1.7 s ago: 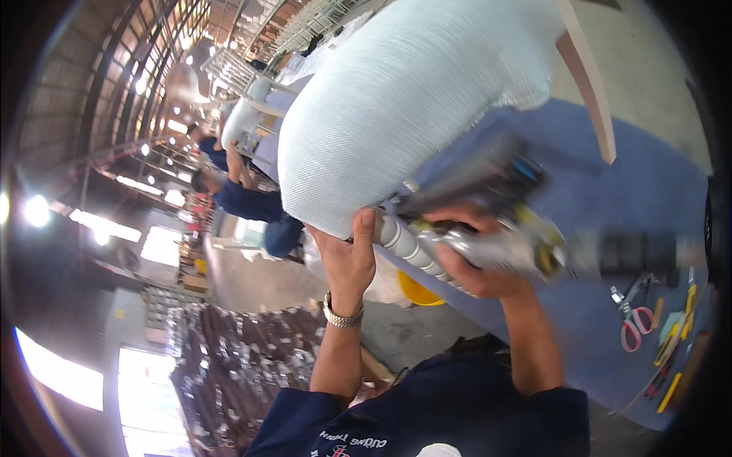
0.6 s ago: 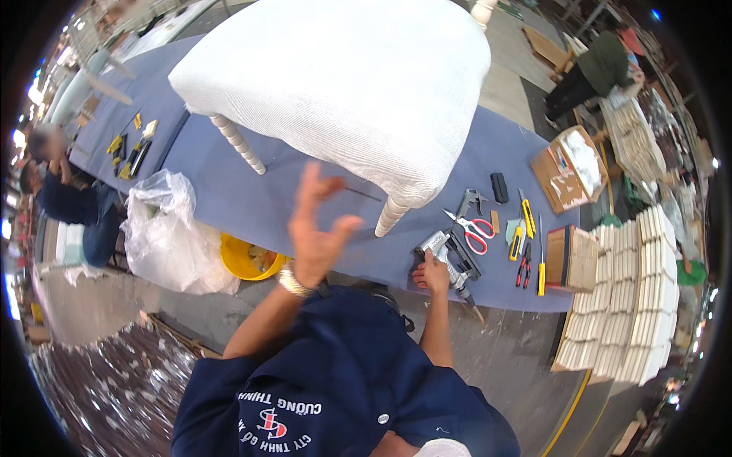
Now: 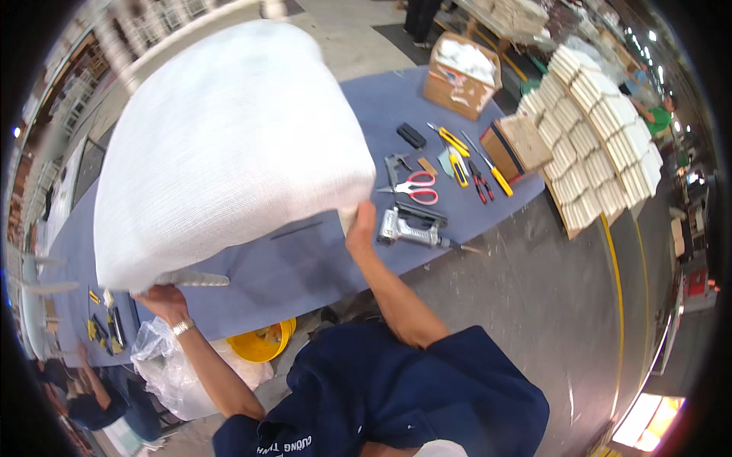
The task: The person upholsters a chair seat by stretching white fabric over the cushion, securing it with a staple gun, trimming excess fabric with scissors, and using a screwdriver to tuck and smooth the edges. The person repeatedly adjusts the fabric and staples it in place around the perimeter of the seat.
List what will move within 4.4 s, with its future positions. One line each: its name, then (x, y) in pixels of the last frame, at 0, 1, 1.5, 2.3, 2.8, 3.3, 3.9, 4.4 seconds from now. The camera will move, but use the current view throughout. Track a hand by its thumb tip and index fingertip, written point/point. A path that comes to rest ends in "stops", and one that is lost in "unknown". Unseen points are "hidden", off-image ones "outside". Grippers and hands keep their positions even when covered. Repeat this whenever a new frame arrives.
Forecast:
white upholstered chair: (234, 154) (238, 144) (260, 145) (235, 136) (241, 152) (253, 141) (250, 138) (264, 151)
yellow and blue screwdriver: (457, 167) (447, 178) (409, 174) (395, 166) (386, 170) (383, 160) (392, 163) (394, 216)
left hand: (128, 290)/(138, 265) (358, 156)/(330, 139) (345, 147)/(324, 131) (345, 145)/(341, 142) (340, 142)/(337, 138) (337, 139)/(331, 136) (339, 139)/(319, 135) (319, 239)/(332, 215)
right hand: (355, 204)/(354, 196) (453, 193)/(445, 185) (409, 194)/(411, 169) (401, 187)/(401, 165) (396, 179)/(376, 174) (382, 176)/(380, 162) (392, 168)/(381, 194) (378, 235)/(375, 230)

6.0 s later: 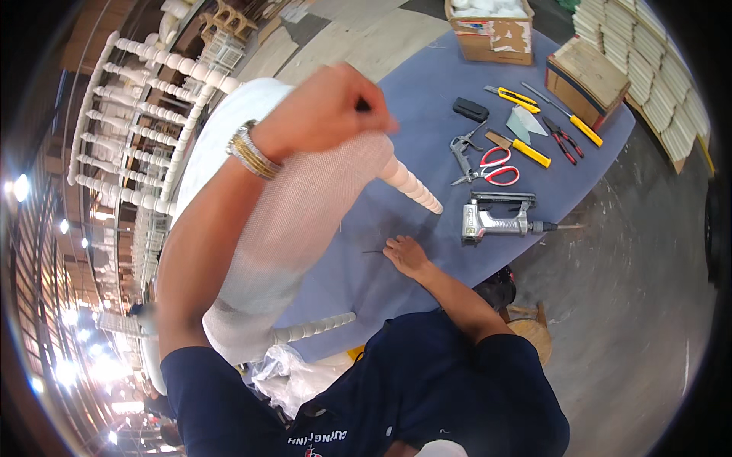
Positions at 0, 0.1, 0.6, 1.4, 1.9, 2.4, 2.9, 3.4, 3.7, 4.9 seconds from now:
white upholstered chair: (274, 217) (274, 217) (274, 217) (276, 207) (281, 213) (282, 213) (266, 237) (301, 277) (284, 256) (254, 264)
small brown cardboard strip: (499, 139) (499, 139) (499, 139) (409, 101) (387, 125) (386, 122) (512, 144) (522, 153) stops
thin dark metal rod: (377, 251) (377, 251) (377, 251) (377, 251) (377, 251) (377, 251) (377, 251) (377, 251) (372, 261) (264, 429)
left hand: (376, 127)/(371, 110) (358, 57)/(359, 57) (402, 111)/(395, 108) (394, 156)/(383, 169) (398, 151)/(383, 170) (398, 151)/(380, 167) (373, 190)/(366, 194) (392, 280)/(382, 282) (403, 283)/(348, 294) unknown
right hand: (390, 254)/(390, 253) (393, 247)/(394, 246) (486, 164)/(487, 157) (415, 117)/(417, 115) (398, 135)/(404, 129) (397, 137)/(406, 130) (512, 147)/(515, 146) (413, 236)/(412, 226) (415, 229)/(409, 217) (313, 313)/(308, 305)

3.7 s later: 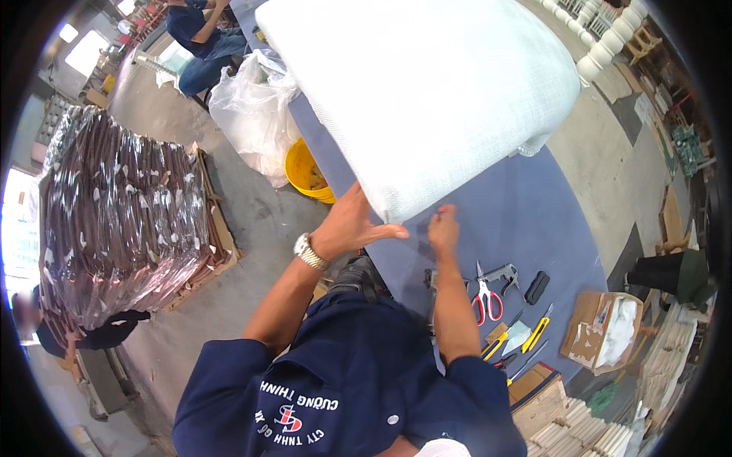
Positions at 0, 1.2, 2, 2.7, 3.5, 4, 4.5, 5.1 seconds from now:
white upholstered chair: (417, 97) (417, 73) (417, 73) (417, 73) (417, 73) (403, 113) (452, 62) (453, 67)
thin dark metal rod: (476, 262) (511, 235) (489, 130) (570, 197) (536, 291) (418, 242) (452, 272) (492, 308)
right hand: (434, 216)/(445, 210) (413, 211)/(420, 201) (444, 125)/(437, 167) (570, 194)/(523, 198) (528, 292)/(498, 286) (447, 246)/(424, 241) (516, 234)/(522, 221) (547, 216)/(535, 217)

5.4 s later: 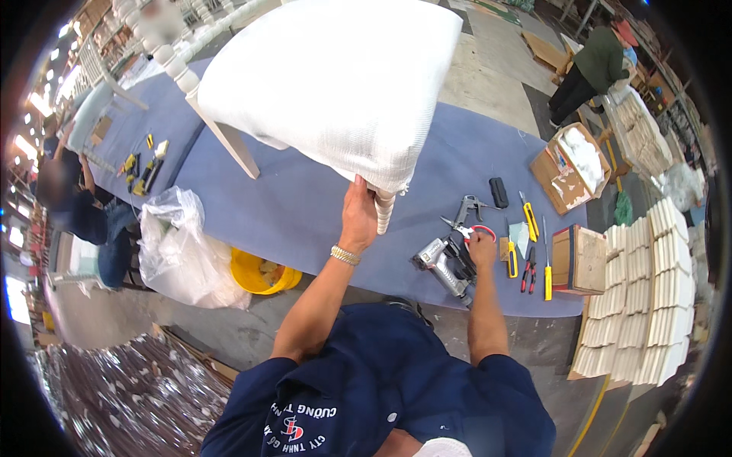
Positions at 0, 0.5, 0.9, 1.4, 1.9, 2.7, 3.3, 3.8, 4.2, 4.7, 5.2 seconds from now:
white upholstered chair: (337, 86) (329, 86) (294, 99) (284, 99) (330, 121) (313, 114) (322, 87) (347, 70) (349, 72) (337, 87) (355, 71)
small brown cardboard strip: (503, 248) (504, 244) (505, 242) (506, 239) (496, 191) (407, 178) (402, 217) stops
left hand: (354, 175)/(371, 161) (382, 171)/(355, 156) (314, 188)/(300, 180) (307, 210)/(293, 200) (354, 194)/(335, 173) (369, 194)/(352, 171) (324, 230)/(328, 200) (338, 188)/(397, 147) (346, 189)/(388, 159) (426, 82)/(425, 82) (349, 191)/(382, 161)
right hand: (471, 230)/(473, 235) (489, 242)/(491, 243) (489, 245)/(494, 239) (501, 252)/(508, 248) (488, 203)/(492, 200) (398, 198)/(408, 199) (378, 173)/(357, 180) (389, 169)/(363, 169) (395, 180)/(370, 185) (379, 181)/(357, 182) (396, 190)/(374, 183)

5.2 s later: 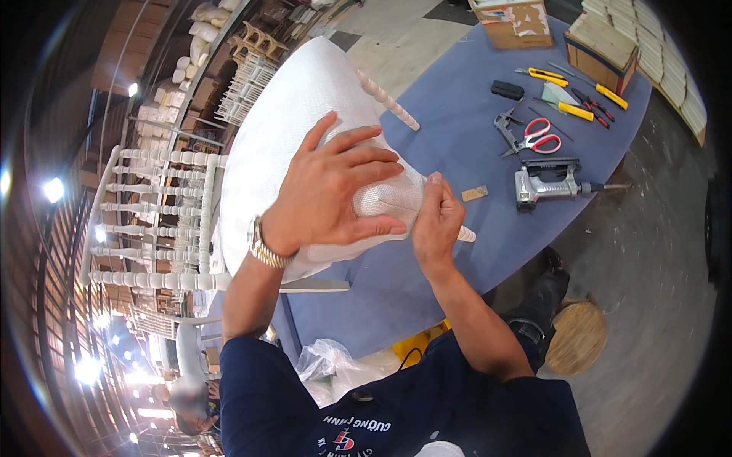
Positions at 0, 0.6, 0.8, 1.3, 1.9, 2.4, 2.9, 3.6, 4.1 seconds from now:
white upholstered chair: (303, 149) (318, 144) (318, 139) (328, 141) (322, 136) (325, 127) (329, 127) (321, 153) (315, 187)
silver pneumatic staple gun: (547, 184) (547, 184) (547, 184) (544, 185) (494, 173) (459, 164) (452, 159) (533, 192) (539, 186)
left hand: (395, 220)/(390, 173) (381, 221)/(387, 174) (377, 219)/(386, 172) (380, 228)/(386, 188) (384, 229)/(389, 180) (387, 225)/(390, 141) (382, 229)/(388, 139) (418, 253)/(394, 202) (429, 194)/(420, 193)
right hand: (432, 179)/(415, 195) (423, 189)/(409, 196) (422, 189)/(409, 198) (531, 200)/(524, 173) (480, 210)/(478, 173) (450, 217)/(445, 179) (446, 210)/(442, 175) (529, 218)/(511, 208) (548, 150)/(533, 136)

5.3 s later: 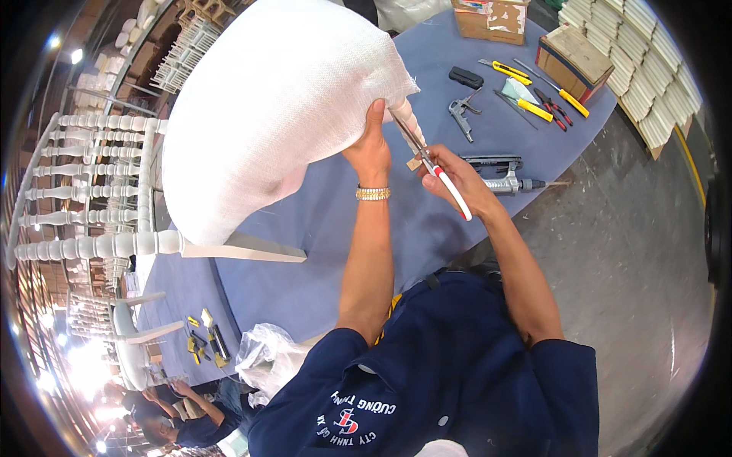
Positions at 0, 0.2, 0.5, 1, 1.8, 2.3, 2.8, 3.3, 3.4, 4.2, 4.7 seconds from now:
white upholstered chair: (274, 114) (273, 108) (276, 105) (278, 108) (277, 109) (253, 139) (259, 182) (249, 165) (247, 162) (271, 183) (268, 201)
red and white scissors: (432, 167) (426, 160) (420, 151) (419, 154) (459, 112) (401, 159) (413, 180) (438, 156) stops
left hand: (379, 100)/(360, 93) (377, 104)/(359, 97) (375, 109)/(355, 96) (376, 112)/(356, 98) (372, 140)/(357, 136) (181, 244)/(189, 231) (253, 289)/(249, 265) (317, 237)/(259, 278) (322, 227)/(256, 279) (331, 222)/(256, 284) (323, 222)/(252, 281)
right hand: (418, 183)/(418, 161) (410, 174)/(410, 153) (400, 166)/(404, 142) (398, 171)/(407, 147) (461, 104)/(425, 103) (393, 153)/(360, 165) (408, 185)/(403, 165) (303, 156)/(286, 186) (304, 151)/(285, 180) (310, 156)/(293, 180) (440, 162)/(433, 149)

